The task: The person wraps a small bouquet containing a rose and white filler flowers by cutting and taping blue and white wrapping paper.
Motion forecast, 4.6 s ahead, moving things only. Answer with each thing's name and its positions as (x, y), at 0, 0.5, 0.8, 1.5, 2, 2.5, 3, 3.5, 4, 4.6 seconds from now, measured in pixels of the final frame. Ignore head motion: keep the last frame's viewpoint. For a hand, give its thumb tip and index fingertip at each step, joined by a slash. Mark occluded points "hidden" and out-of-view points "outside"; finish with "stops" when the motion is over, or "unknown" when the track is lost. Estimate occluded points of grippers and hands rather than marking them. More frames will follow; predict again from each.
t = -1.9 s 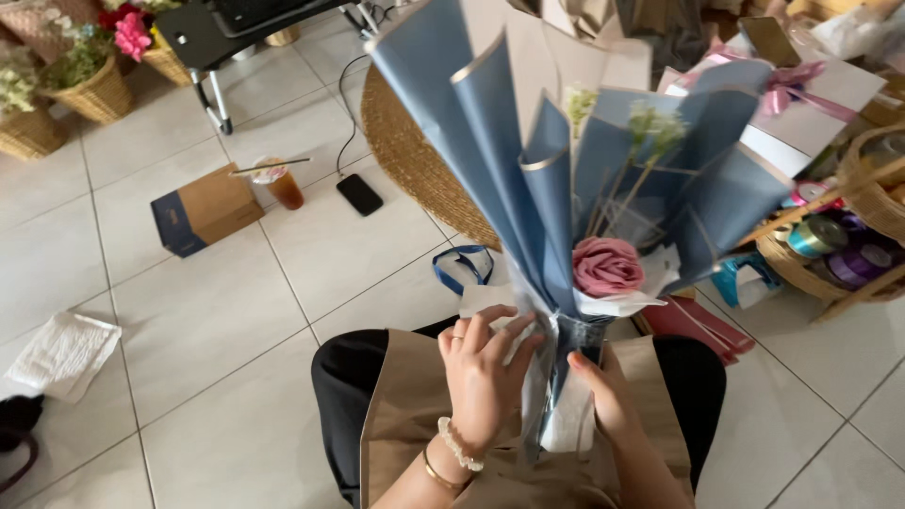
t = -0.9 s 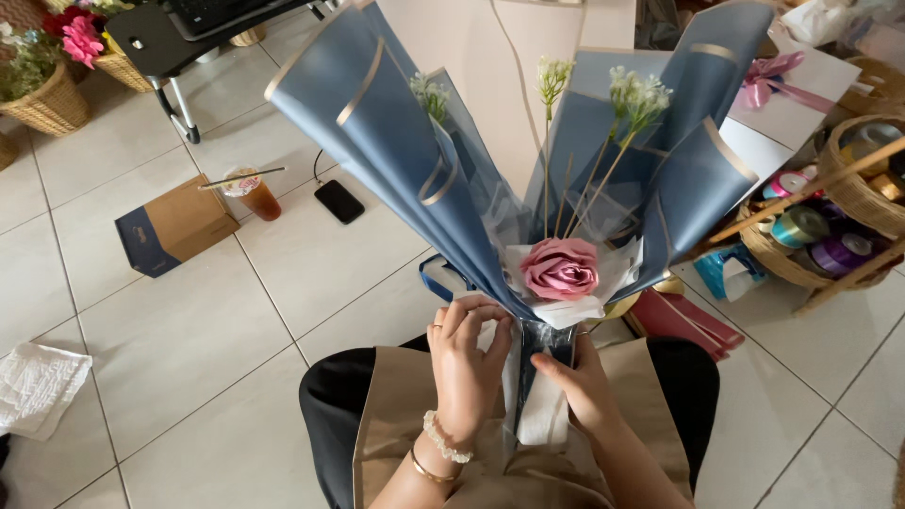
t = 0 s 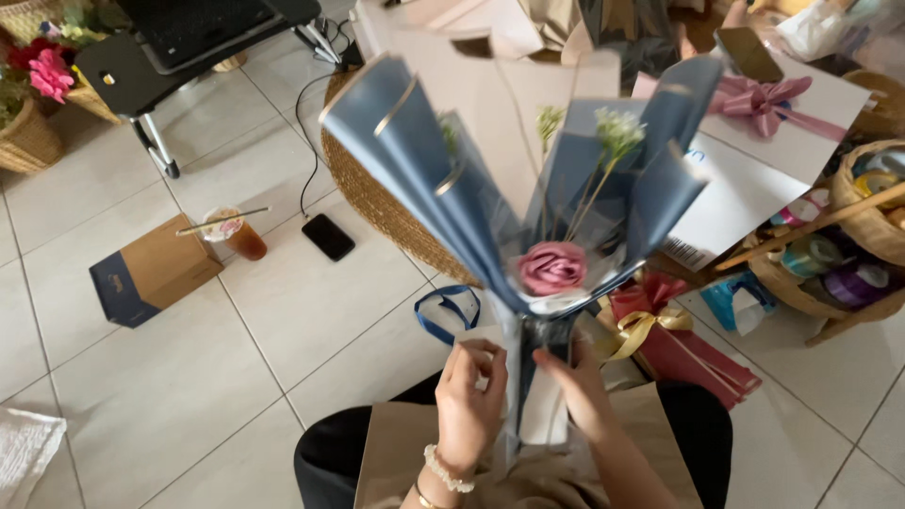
rose bouquet in blue wrapping paper: (542, 240) (481, 282) (470, 297) (480, 306) (527, 234) (536, 234) (550, 240) (544, 238) (534, 241) (541, 234)
translucent white wrapping sheet: (503, 325) hidden hidden hidden (501, 320) (512, 320) (528, 343) (522, 340) (512, 327) (501, 313)
left hand: (499, 354)/(487, 376) (499, 365)/(494, 346) (484, 378)/(464, 377) (484, 384)/(468, 388) (519, 356)/(517, 333) (534, 342)/(528, 318) (541, 352)/(530, 335) (557, 356)/(525, 333) (545, 354)/(540, 352) (549, 337)/(530, 326)
right hand: (536, 353)/(544, 324) (504, 380)/(512, 351) (499, 393)/(502, 367) (519, 387)/(516, 368) (546, 349)/(539, 316) (560, 359)/(565, 316) (582, 371)/(575, 324) (573, 361)/(588, 310) (563, 357)/(572, 307) (552, 347)/(577, 309)

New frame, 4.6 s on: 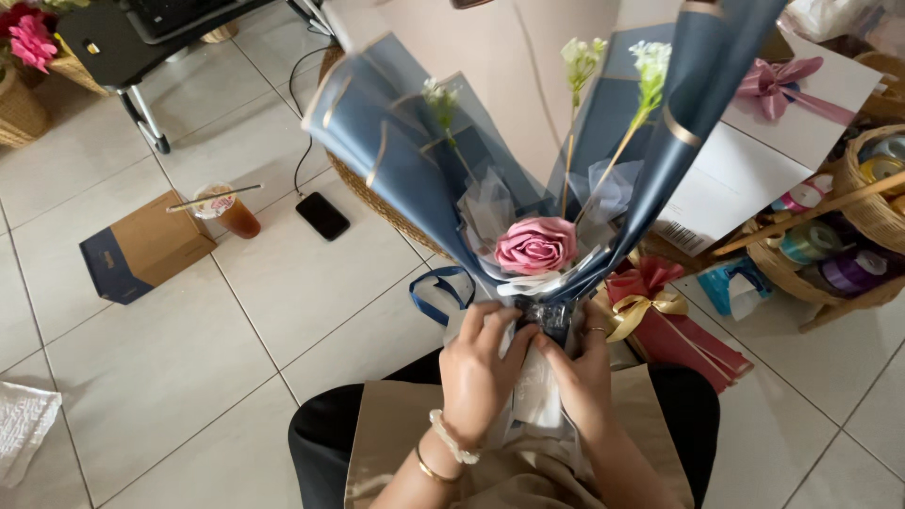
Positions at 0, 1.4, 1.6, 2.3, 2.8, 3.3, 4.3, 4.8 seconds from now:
rose bouquet in blue wrapping paper: (530, 219) (535, 218) (525, 232) (545, 210) (543, 234) (549, 216) (557, 211) (538, 216)
translucent white wrapping sheet: (488, 300) (475, 286) (475, 307) (495, 300) (501, 317) (496, 296) (500, 285) (480, 269)
left hand: (535, 326)/(516, 314) (537, 385)/(530, 356) (554, 414)/(541, 389) (544, 384)/(527, 356) (554, 394)/(537, 391) (528, 390)/(522, 376) (532, 386)/(538, 360) (553, 386)/(553, 347)
right hand: (539, 335)/(566, 296) (572, 330)/(565, 311) (562, 337)/(554, 311) (559, 334)/(567, 300) (538, 352)/(570, 300) (541, 332)/(560, 298) (556, 323)/(562, 300) (565, 319)/(553, 306)

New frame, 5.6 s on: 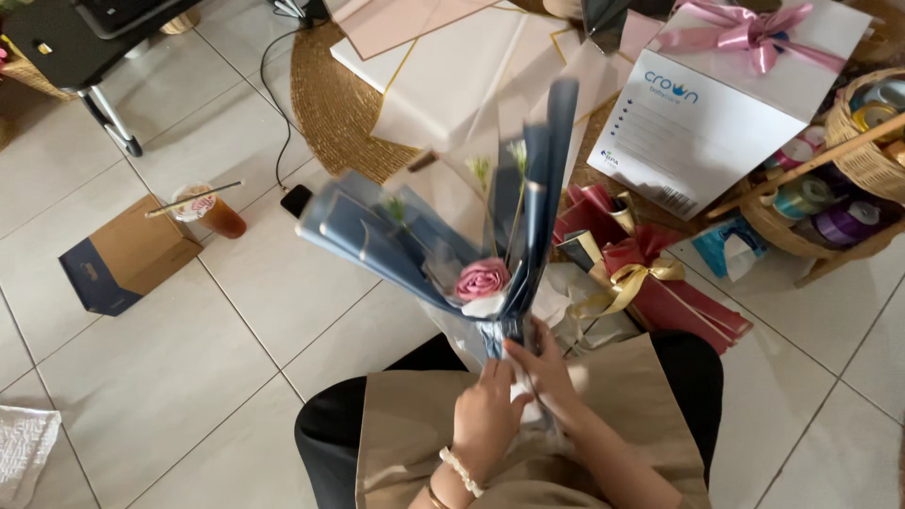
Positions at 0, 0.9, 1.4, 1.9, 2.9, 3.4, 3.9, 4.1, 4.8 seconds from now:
rose bouquet in blue wrapping paper: (474, 262) (464, 284) (498, 269) (489, 273) (507, 260) (458, 237) (428, 247) (445, 269) (434, 310)
translucent white wrapping sheet: (464, 336) (472, 348) (481, 331) (471, 331) (541, 366) (536, 352) (520, 363) (523, 370) (508, 364)
left hand: (531, 399)/(511, 379) (529, 400)/(507, 388) (523, 383)/(523, 362) (523, 387)/(518, 389) (519, 334)/(494, 322) (482, 308)/(461, 289) (459, 323)/(441, 309) (469, 335)/(454, 326) (458, 350)/(464, 346)
right hand: (507, 345)/(520, 316) (504, 349)/(515, 323) (530, 336)/(536, 318) (529, 339)/(533, 341) (531, 341)/(530, 316) (543, 321)/(541, 304) (559, 319)/(554, 309) (573, 322)/(568, 311) (578, 335)/(584, 319)

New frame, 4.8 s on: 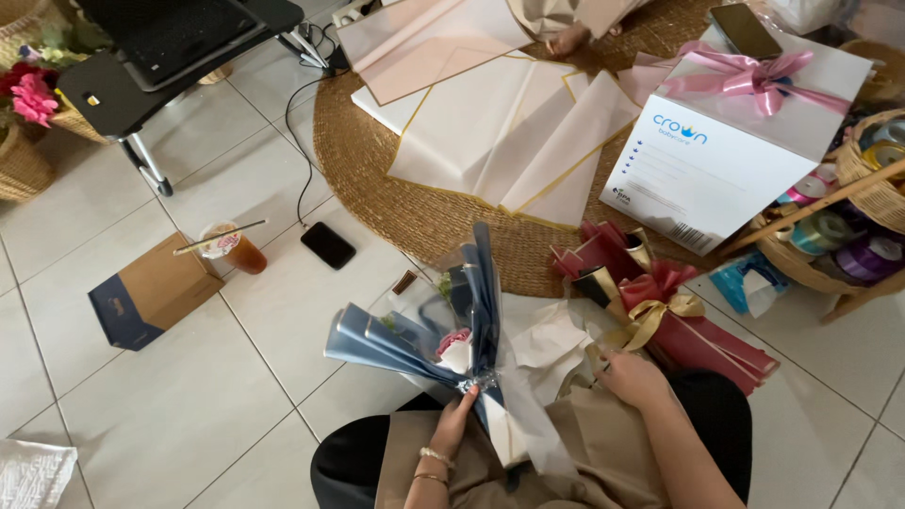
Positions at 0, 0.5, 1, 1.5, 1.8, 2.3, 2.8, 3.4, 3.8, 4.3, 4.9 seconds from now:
left hand: (475, 388)/(480, 383) (477, 387)/(479, 383) (478, 388)/(481, 382) (480, 390)/(484, 384) (457, 385)/(470, 380) (463, 403)/(454, 393) (464, 402)/(454, 392) (458, 398)/(461, 393) (462, 396)/(465, 392) (467, 408)/(470, 396) (471, 414)/(472, 398)
right hand: (596, 372)/(601, 356) (595, 372)/(606, 359) (597, 373)/(608, 361) (598, 372)/(609, 365) (599, 374)/(608, 361) (601, 372)/(609, 360) (594, 374)/(604, 357) (595, 366)/(601, 352) (605, 348)/(606, 336) (604, 329)/(590, 316) (676, 228)/(666, 218)

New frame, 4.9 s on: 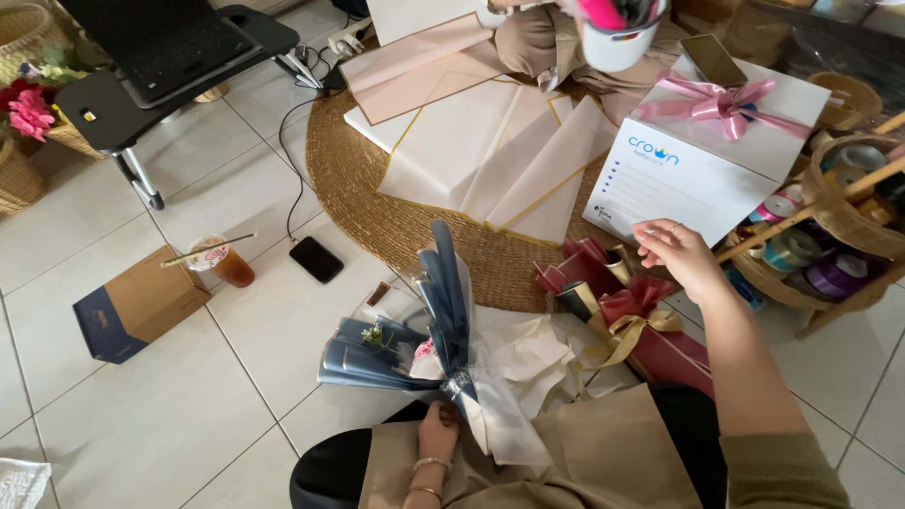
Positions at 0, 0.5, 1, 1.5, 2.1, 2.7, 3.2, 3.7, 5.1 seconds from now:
rose bouquet in blue wrapping paper: (430, 353) (430, 353) (430, 353) (430, 353) (430, 353) (430, 353) (430, 353) (431, 344) (459, 291)
black-handled scissors: hidden hidden hidden hidden hidden (456, 223) (558, 380) (651, 368) (642, 369)
translucent white wrapping sheet: (499, 404) (499, 404) (499, 404) (499, 404) (499, 404) (499, 404) (499, 404) (496, 396) (533, 379)
left hand: (451, 425)/(454, 408) (456, 419)/(459, 404) (451, 412)/(454, 404) (403, 261)/(398, 254) (390, 216)/(379, 210) (462, 265)/(469, 254) (553, 443)/(575, 431) (473, 400)/(447, 379) (501, 348)/(476, 341)
right hand: (642, 239)/(633, 230) (586, 264)/(584, 261) (556, 296)/(555, 291) (625, 357)/(639, 345) (627, 356)/(636, 349) (620, 342)/(621, 338) (570, 425)/(577, 430) (633, 395)/(630, 376) (653, 400)/(627, 403)

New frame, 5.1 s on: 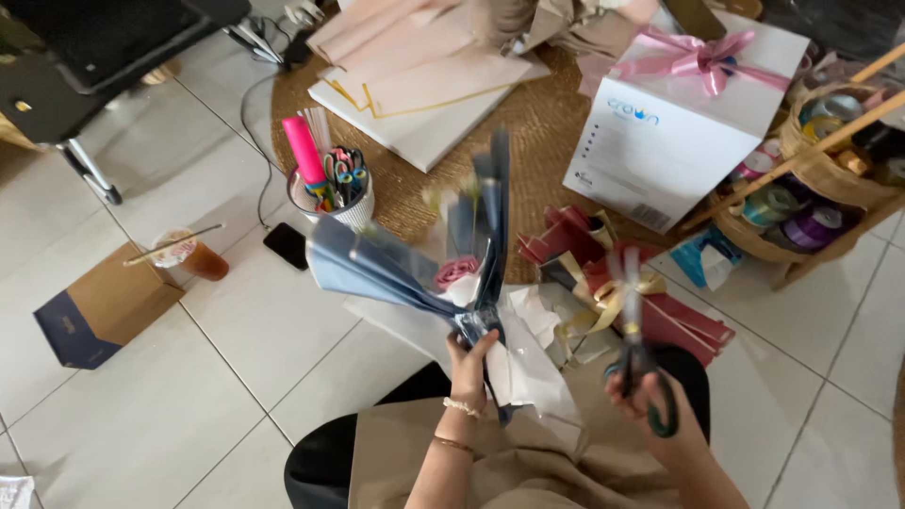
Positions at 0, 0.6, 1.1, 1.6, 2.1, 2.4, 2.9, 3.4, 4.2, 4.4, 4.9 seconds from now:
rose bouquet in blue wrapping paper: (445, 276) (431, 265) (426, 283) (398, 301) (419, 313) (451, 312) (443, 306) (334, 311) (350, 277) (356, 285) (352, 287)
black-handled scissors: (636, 346) (565, 404) (611, 347) (660, 310) (537, 343) (547, 346) (556, 370) (622, 317) (592, 393) (517, 448) (526, 445)
translucent white wrapping sheet: (526, 361) (528, 371) (544, 354) (539, 399) (524, 399) (522, 404) (512, 399) (531, 338) (493, 338) stops
left hand: (493, 335)/(467, 329) (494, 335)/(458, 311) (499, 360)/(469, 339) (470, 375)/(432, 338) (475, 387)/(431, 363) (488, 390)/(436, 365) (471, 387)/(419, 373) (392, 365)/(363, 356) (376, 381)/(416, 337) (379, 389)/(418, 346) (387, 405)/(431, 364)
right hand: (648, 378)/(622, 381) (590, 442)/(569, 448) (592, 387)/(585, 369) (646, 347)/(622, 325) (516, 380)/(526, 370) (530, 385)/(547, 375) (552, 396)/(558, 385) (594, 353)/(601, 343) (608, 426)/(582, 414) (562, 484)/(526, 482) (586, 465)/(540, 483)

